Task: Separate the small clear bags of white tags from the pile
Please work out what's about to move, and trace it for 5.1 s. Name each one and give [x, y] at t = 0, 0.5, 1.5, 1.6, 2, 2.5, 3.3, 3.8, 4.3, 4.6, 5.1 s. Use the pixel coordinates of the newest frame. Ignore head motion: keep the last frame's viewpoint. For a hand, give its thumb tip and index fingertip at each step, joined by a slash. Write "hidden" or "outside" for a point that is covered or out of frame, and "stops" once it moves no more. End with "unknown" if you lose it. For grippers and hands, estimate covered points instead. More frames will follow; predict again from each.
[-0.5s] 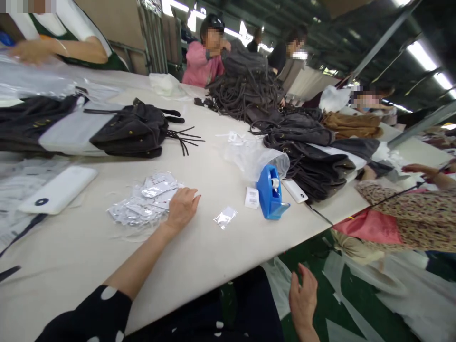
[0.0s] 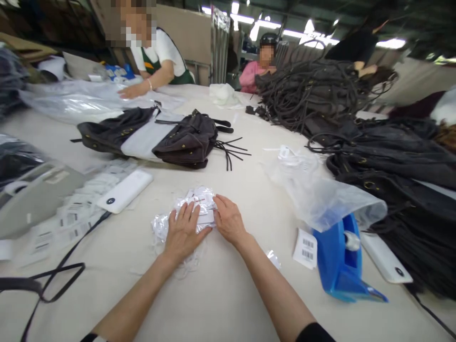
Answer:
small clear bag of white tags: hidden hidden hidden hidden [198, 202] [226, 210] [254, 225] hidden hidden hidden hidden
small clear bag of white tags: hidden hidden hidden hidden hidden hidden [207, 193] [227, 192] hidden hidden hidden
small clear bag of white tags: hidden hidden hidden hidden hidden hidden hidden hidden [212, 192] [226, 186] hidden
left hand: [208, 227]/[200, 207] [205, 224]/[184, 202] [199, 231]/[195, 218] [199, 230]/[194, 217] [200, 228]/[191, 211] stops
right hand: [218, 213]/[213, 199] [191, 217]/[194, 203] [204, 209]/[200, 194] [197, 208]/[194, 195] [198, 214]/[201, 204] [231, 209]/[240, 208] [205, 198]/[213, 192] [228, 196]/[234, 200] [207, 194]/[220, 188] [223, 185]/[228, 186] [187, 197]/[198, 189]

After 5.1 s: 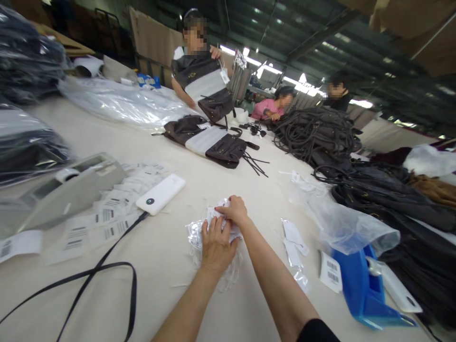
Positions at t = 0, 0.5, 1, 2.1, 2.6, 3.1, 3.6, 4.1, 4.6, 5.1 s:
small clear bag of white tags: [222, 208] [249, 203] hidden hidden hidden hidden hidden hidden hidden hidden
small clear bag of white tags: hidden hidden hidden [234, 223] [242, 210] [287, 224] hidden hidden hidden hidden
small clear bag of white tags: hidden hidden hidden hidden hidden hidden [236, 221] [289, 230] hidden hidden
right hand: [219, 206]/[228, 200] [256, 195]/[259, 198] [235, 210]/[226, 198] [234, 221]/[238, 217] [251, 206]/[250, 210] [282, 221]/[283, 218] [246, 224]/[246, 221] [291, 226]/[291, 224] [234, 222]/[236, 212] [234, 224]/[237, 223]

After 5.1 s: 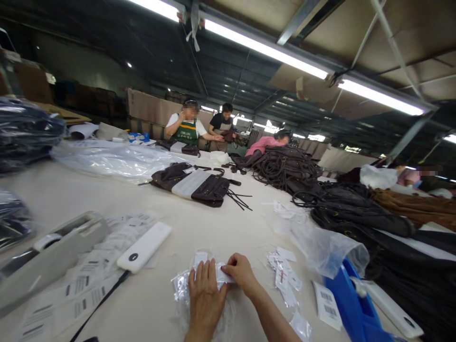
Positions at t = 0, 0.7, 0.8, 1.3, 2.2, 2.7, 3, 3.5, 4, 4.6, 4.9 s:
small clear bag of white tags: hidden hidden hidden [221, 271] [222, 278] [264, 263] hidden hidden hidden hidden hidden
small clear bag of white tags: hidden hidden hidden hidden hidden hidden [216, 285] [215, 294] [249, 272] hidden hidden
left hand: [219, 281]/[213, 262] [225, 282]/[214, 260] [226, 281]/[214, 259] [229, 280]/[209, 254] [224, 280]/[213, 259] [226, 284]/[216, 266] [218, 296]/[210, 277] [215, 308]/[202, 278] [216, 308]/[201, 276] stops
right hand: [224, 269]/[227, 268] [252, 273]/[246, 259] [237, 275]/[227, 260] [253, 262]/[254, 252] [218, 277]/[223, 268] [259, 260]/[265, 266] [241, 278]/[243, 265] [216, 287]/[225, 284] [256, 263]/[258, 265] [208, 304]/[210, 284] [218, 288]/[224, 288]

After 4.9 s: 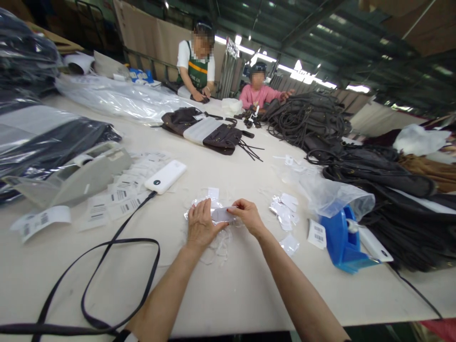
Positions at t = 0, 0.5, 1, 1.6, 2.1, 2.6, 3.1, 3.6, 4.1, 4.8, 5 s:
small clear bag of white tags: [223, 215] [276, 202] hidden hidden hidden hidden hidden hidden hidden hidden hidden
small clear bag of white tags: [213, 195] [213, 195] [211, 194] [266, 190] hidden hidden hidden hidden hidden hidden hidden
small clear bag of white tags: hidden hidden hidden hidden [218, 212] [273, 202] hidden hidden hidden hidden hidden
small clear bag of white tags: hidden hidden hidden hidden hidden hidden [230, 217] [271, 206] hidden hidden hidden
small clear bag of white tags: hidden hidden hidden hidden hidden hidden hidden [228, 218] [237, 219] hidden hidden
left hand: [225, 222]/[210, 200] [225, 222]/[213, 203] [224, 224]/[213, 204] [225, 224]/[214, 204] [220, 222]/[211, 200] [224, 225]/[213, 205] [223, 226]/[213, 205] [224, 225]/[213, 205] [223, 226]/[213, 204] [186, 197]/[196, 197] [177, 196]/[189, 197]
right hand: [227, 209]/[231, 210] [270, 199]/[272, 197] [209, 198]/[215, 192] [269, 181]/[274, 186] [211, 218]/[216, 210] [268, 202]/[274, 199] [233, 215]/[239, 215] [268, 199]/[274, 201] [232, 216]/[236, 215] [205, 223]/[208, 209] [199, 221]/[205, 214]

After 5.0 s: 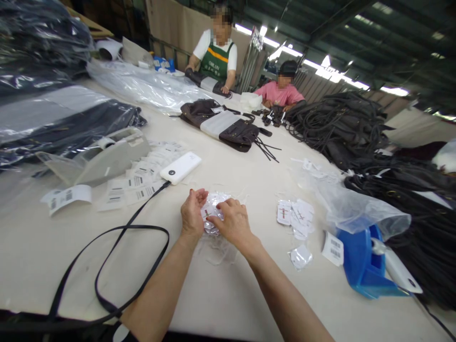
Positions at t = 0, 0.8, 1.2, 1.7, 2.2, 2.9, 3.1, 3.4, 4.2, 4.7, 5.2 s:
small clear bag of white tags: [209, 219] [275, 201] [251, 203] [309, 194] [324, 190] hidden hidden hidden hidden hidden hidden
small clear bag of white tags: hidden hidden hidden hidden hidden hidden hidden hidden [255, 222] [261, 217] [302, 202]
left hand: [192, 189]/[204, 191] [200, 190]/[202, 190] [250, 234]/[249, 211] [236, 226]/[239, 227] [251, 245]/[257, 240] [248, 246]/[252, 243] [248, 246]/[251, 243] [248, 246]/[250, 243] [247, 246]/[251, 243] [246, 245]/[247, 241] [247, 244]/[248, 240]
right hand: [211, 217]/[217, 210] [274, 208]/[279, 209] [250, 209]/[253, 210] [307, 196]/[313, 199] [321, 191]/[328, 195] [251, 218]/[256, 213] [250, 216]/[256, 210] [248, 215]/[257, 210] [255, 227]/[252, 212] [261, 218]/[265, 215] [304, 197]/[306, 203]

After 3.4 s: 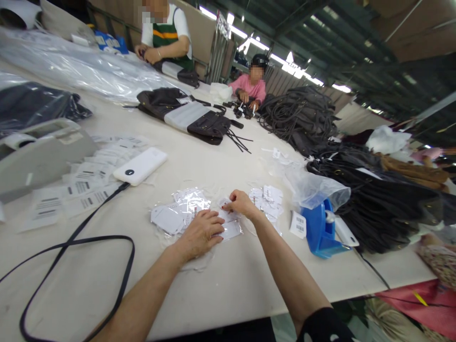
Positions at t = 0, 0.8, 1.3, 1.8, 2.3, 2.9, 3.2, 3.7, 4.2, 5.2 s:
small clear bag of white tags: hidden [230, 213] [235, 207] [272, 189] [269, 192] [266, 193] hidden hidden hidden hidden
small clear bag of white tags: hidden hidden hidden [168, 220] [168, 220] [168, 220] [164, 216] [238, 185] [254, 198] hidden
small clear bag of white tags: hidden hidden hidden hidden hidden hidden hidden [176, 219] [171, 219] [255, 197]
left hand: [223, 238]/[225, 234] [223, 238]/[226, 234] [222, 237]/[222, 233] [222, 236]/[223, 232] [221, 238]/[225, 226] [223, 241]/[224, 225] unknown
right hand: [223, 207]/[231, 201] [230, 218]/[227, 204] [235, 208]/[239, 205] [273, 184]/[275, 189] [259, 203]/[261, 195] [256, 200]/[262, 194] [166, 225]/[173, 213] [236, 188]/[238, 189] [165, 228]/[161, 206] [172, 229]/[173, 216]

